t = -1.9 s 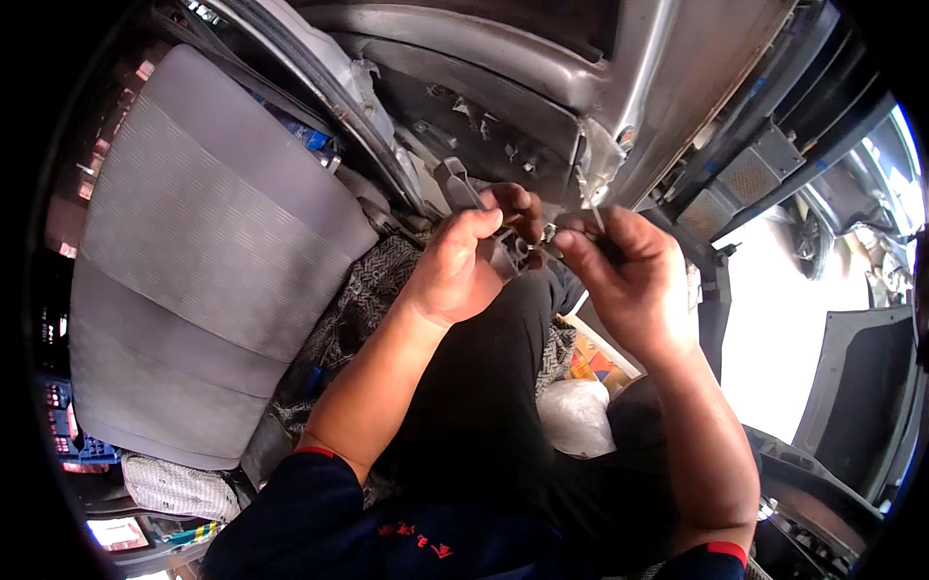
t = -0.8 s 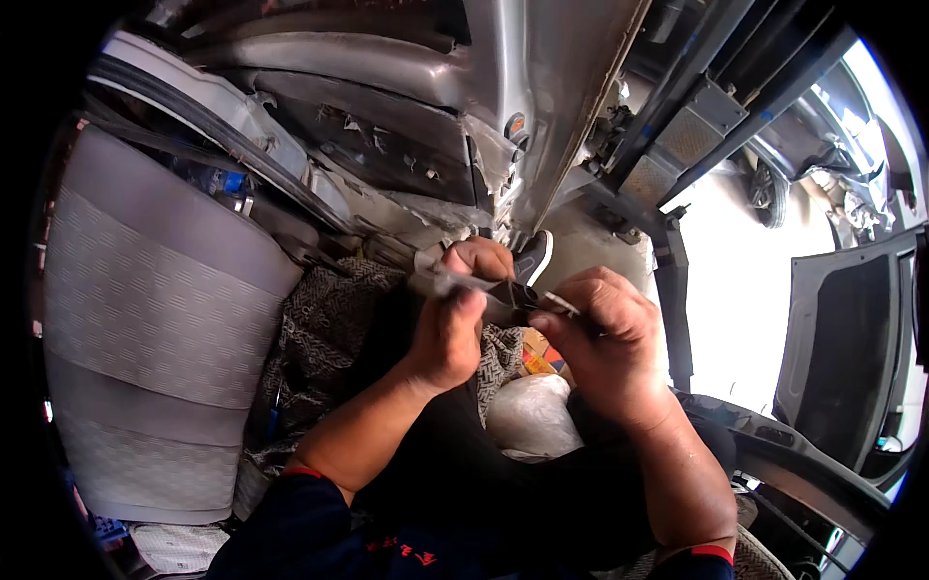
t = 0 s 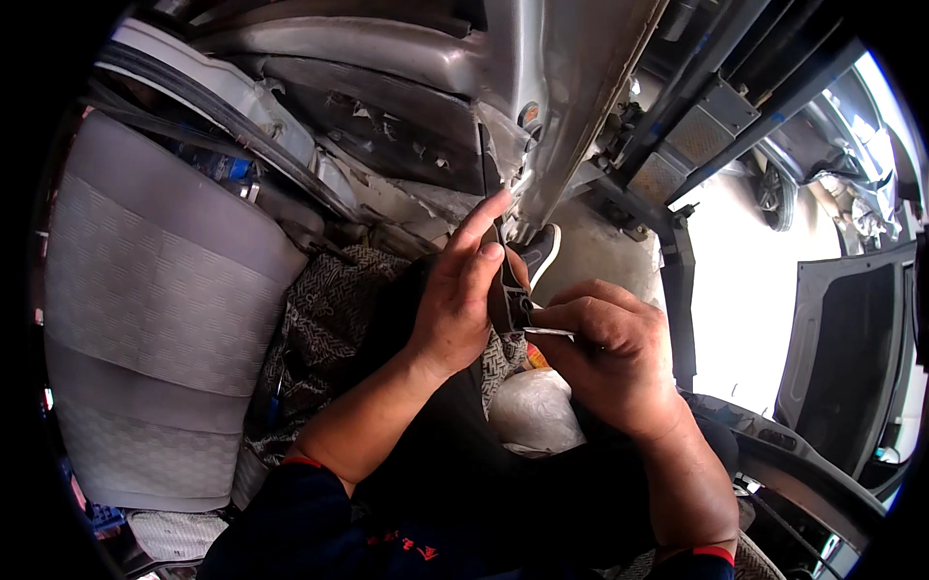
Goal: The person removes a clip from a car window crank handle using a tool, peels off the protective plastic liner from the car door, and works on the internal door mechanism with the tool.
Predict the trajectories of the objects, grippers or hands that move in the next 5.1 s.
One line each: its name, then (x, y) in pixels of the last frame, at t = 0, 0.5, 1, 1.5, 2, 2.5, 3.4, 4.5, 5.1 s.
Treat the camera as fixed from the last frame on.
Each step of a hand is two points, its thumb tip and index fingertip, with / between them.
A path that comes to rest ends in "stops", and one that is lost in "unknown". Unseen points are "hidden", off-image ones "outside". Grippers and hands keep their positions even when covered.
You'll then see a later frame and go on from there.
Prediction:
gray window crank handle: (505, 283) (507, 286) (508, 286) (509, 289) (511, 297) (520, 291) (514, 293) (469, 276) (468, 281)
small black-handled flat screwdriver: (569, 336) (568, 338) (569, 330) (569, 325) (564, 327) (575, 319) (562, 334) (576, 318) (568, 333)
left hand: (494, 246)/(500, 196) (489, 246)/(505, 205) (491, 249)/(513, 209) (496, 261)/(526, 224) (500, 270)/(531, 240) (505, 344)/(546, 249) (507, 344)/(542, 298) (494, 337)/(502, 303) (500, 346)/(500, 300)
right hand: (549, 338)/(544, 317) (540, 342)/(536, 326) (525, 349)/(543, 339) (520, 358)/(527, 309) (514, 364)/(522, 325) (519, 353)/(532, 306) (532, 347)/(526, 306) (531, 354)/(542, 316) (531, 361)/(542, 320)

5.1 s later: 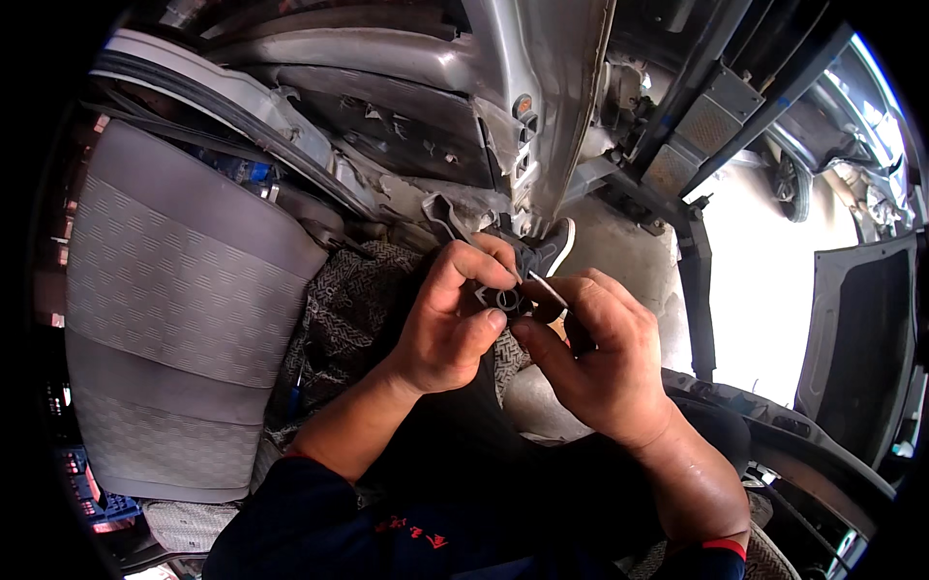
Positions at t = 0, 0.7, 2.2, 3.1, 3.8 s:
gray window crank handle: (470, 261) (456, 256) (471, 266) (504, 274) (499, 270)
small black-handled flat screwdriver: (565, 307) (560, 317) (528, 340) (533, 341) (566, 341)
left hand: (501, 322)/(501, 278) (495, 314)/(500, 275) (519, 326)/(528, 276) (503, 302)/(521, 243) (531, 337)/(534, 284)
right hand: (531, 335)/(538, 295) (526, 332)/(536, 302) (542, 326)/(541, 295) (544, 331)/(531, 310) (548, 336)/(534, 317)

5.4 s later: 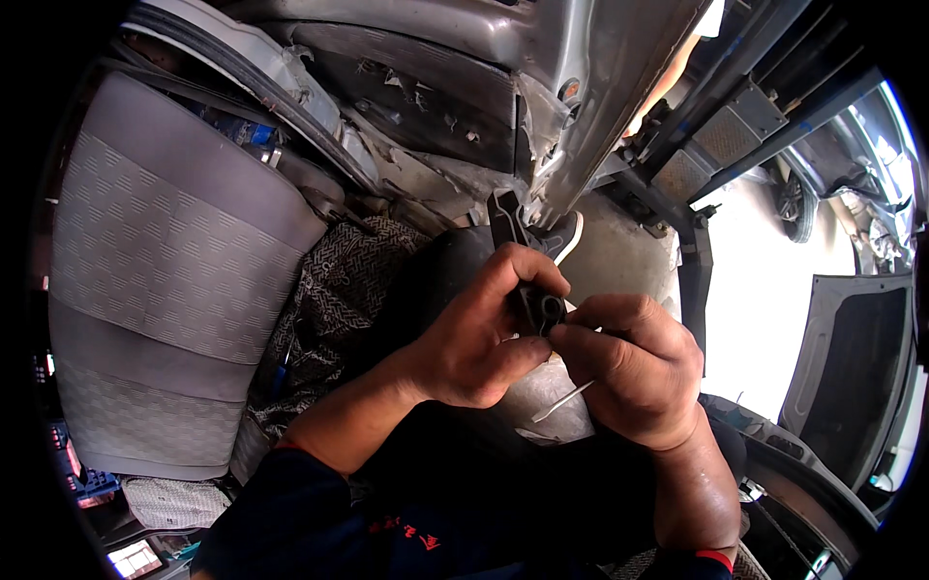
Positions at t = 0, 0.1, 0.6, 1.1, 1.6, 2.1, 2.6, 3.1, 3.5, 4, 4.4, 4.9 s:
gray window crank handle: (523, 261) (522, 262) (515, 261) (509, 262) (503, 262) (497, 264) (499, 266) (528, 273) (393, 284) (267, 342) (236, 360) hidden
small black-handled flat screwdriver: (578, 391) (580, 386) (602, 338) (612, 327) (609, 327) (610, 328) (610, 306) (612, 302) (582, 303) (566, 318) (581, 316) (574, 323)
left hand: (544, 343)/(556, 280) (537, 347)/(550, 286) (521, 353)/(539, 294) (520, 347)/(534, 292) (515, 349)/(525, 292) (523, 358)/(527, 306) (527, 361)/(534, 300) (545, 359)/(560, 285) (404, 322)/(403, 279) (279, 387)/(279, 379) (245, 399)/(250, 402) (289, 424)/(302, 423)
right hand: (576, 350)/(567, 334) (574, 353)/(566, 336) (551, 348)/(569, 319) (535, 358)/(556, 335) (532, 358)/(549, 337) (531, 361)/(543, 344) (544, 349)/(559, 345) (556, 348)/(573, 325) (553, 327)/(556, 327) (543, 337)/(546, 335) (557, 325)/(559, 323) (561, 326)/(561, 329)

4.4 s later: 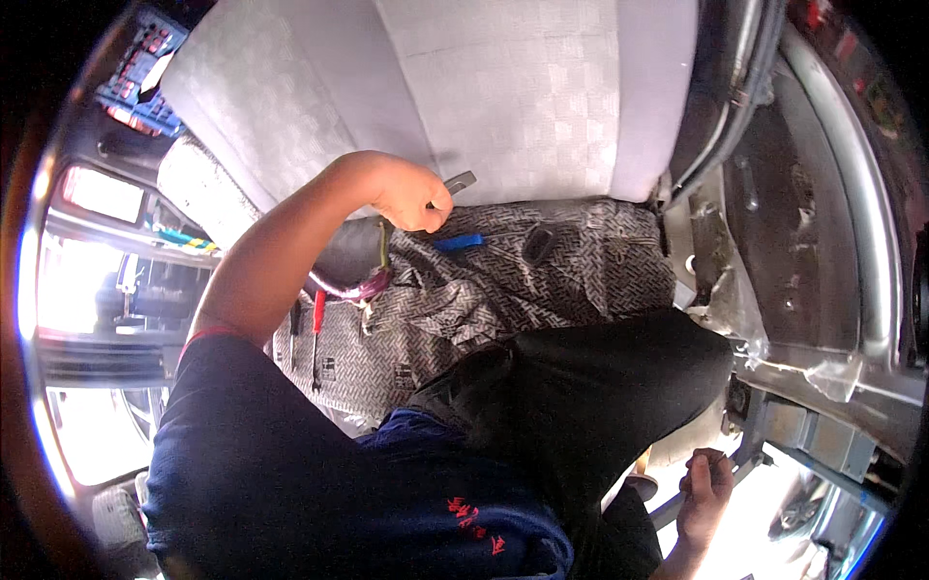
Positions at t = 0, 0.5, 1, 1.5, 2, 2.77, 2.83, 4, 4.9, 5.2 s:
gray window crank handle: (454, 186) hidden hidden hidden (428, 266) (428, 266) (428, 266) hidden hidden hidden
small black-handled flat screwdriver: (714, 467) (697, 460) (746, 404) (752, 358) (759, 354) (552, 294) (554, 297) hidden hidden hidden
blue-handled screwdriver: (464, 241) (464, 241) (464, 241) (464, 241) (464, 241) (486, 219) (492, 218) (765, 413) (775, 393) (752, 394)
door trim panel with plastic liner: (791, 239) (791, 239) (791, 239) (791, 239) (791, 239) (791, 239) (791, 239) (792, 263) (780, 273) (770, 253)
left hand: (427, 227)/(424, 231) (425, 280)/(431, 288) (671, 270)/(681, 273) (804, 314)/(854, 333) (766, 271)/(798, 278) (471, 244)/(484, 222) (467, 240)/(479, 218) (810, 323)/(856, 332) (831, 304)/(847, 321) (813, 291)/(821, 320)
right hand: (700, 457)/(697, 454) (691, 454)/(685, 453) (738, 414)/(730, 407) (740, 367)/(744, 357) (749, 365)/(758, 346) (574, 295)/(565, 290) (575, 298)/(566, 289) (745, 416)/(737, 407) (756, 403)/(746, 397) (736, 394)/(727, 395)

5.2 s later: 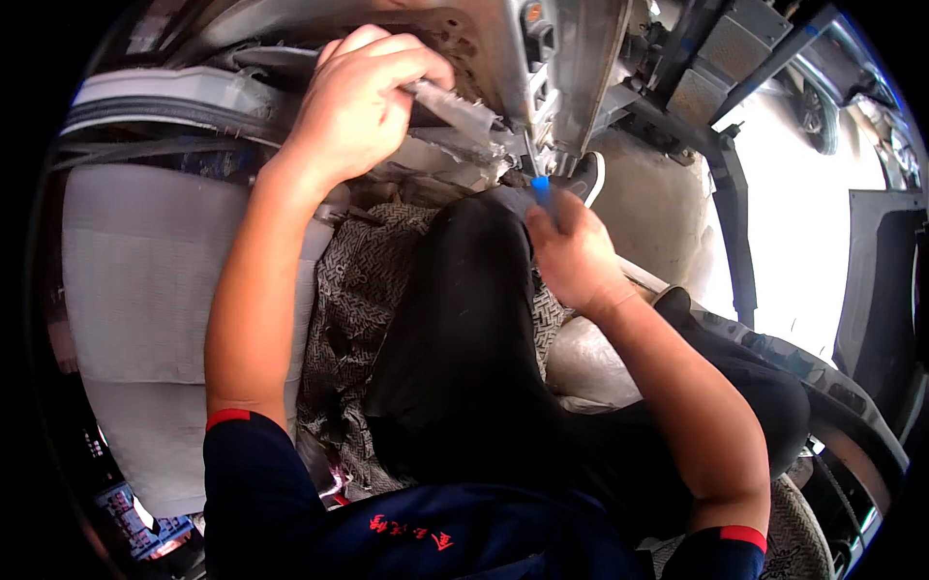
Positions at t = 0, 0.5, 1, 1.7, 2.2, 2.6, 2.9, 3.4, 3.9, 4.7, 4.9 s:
blue-handled screwdriver: (540, 186) (528, 181) (526, 183) (522, 188) (520, 152) (521, 154) (524, 153) (524, 165) (538, 187) (524, 200) (524, 198)
door trim panel with plastic liner: (414, 99) (424, 117) (420, 113) (416, 114) (420, 112) (417, 110) (411, 109) (404, 121) stops
left hand: (384, 93)/(435, 75) (371, 104)/(413, 91) (376, 108)/(412, 102) (378, 106)/(414, 99) (377, 102)/(417, 93) (374, 111)/(413, 98) (373, 107)/(408, 96) (384, 126)/(394, 117) (357, 137)/(392, 133) (360, 126)/(390, 121) (365, 130)/(387, 124)
right hand: (534, 208)/(545, 210) (517, 206)/(532, 206) (516, 221)/(529, 216) (506, 229)/(523, 218) (489, 205)/(522, 174) (509, 206)/(520, 177) (524, 200)/(524, 184) (525, 205)/(527, 191) (543, 220)/(548, 206) (522, 218)/(530, 199) (519, 216)/(528, 198)

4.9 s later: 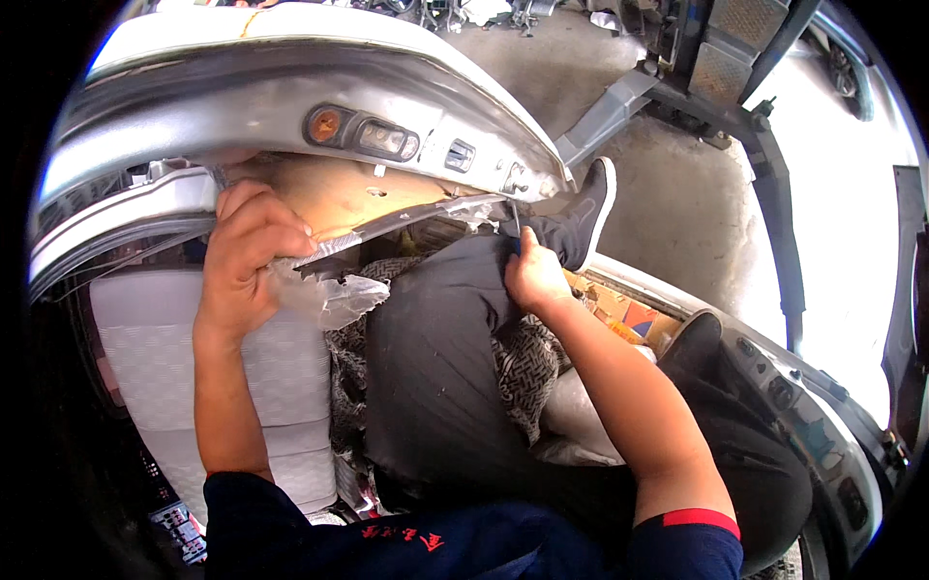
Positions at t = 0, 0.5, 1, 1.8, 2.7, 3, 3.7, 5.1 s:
blue-handled screwdriver: (518, 236) (520, 233) (520, 240) (393, 228) (367, 229) (404, 248) (358, 257) (406, 226)
door trim panel with plastic liner: (353, 206) (349, 206) (351, 206) (283, 226) (227, 242) (221, 234) (227, 222) (320, 212)
left hand: (288, 253)/(300, 248) (302, 261)/(302, 251) (299, 257)/(302, 249) (293, 282)/(309, 261) (313, 303)/(312, 283) (316, 304)/(311, 285) (323, 311)/(311, 287) (321, 185)/(318, 153)
right hand: (516, 256)/(529, 231) (527, 254)/(530, 233) (528, 261)/(530, 235) (409, 251)/(399, 201) (370, 247)/(363, 214) (411, 268)/(400, 220) (360, 273)/(351, 215) (416, 248)/(411, 210)

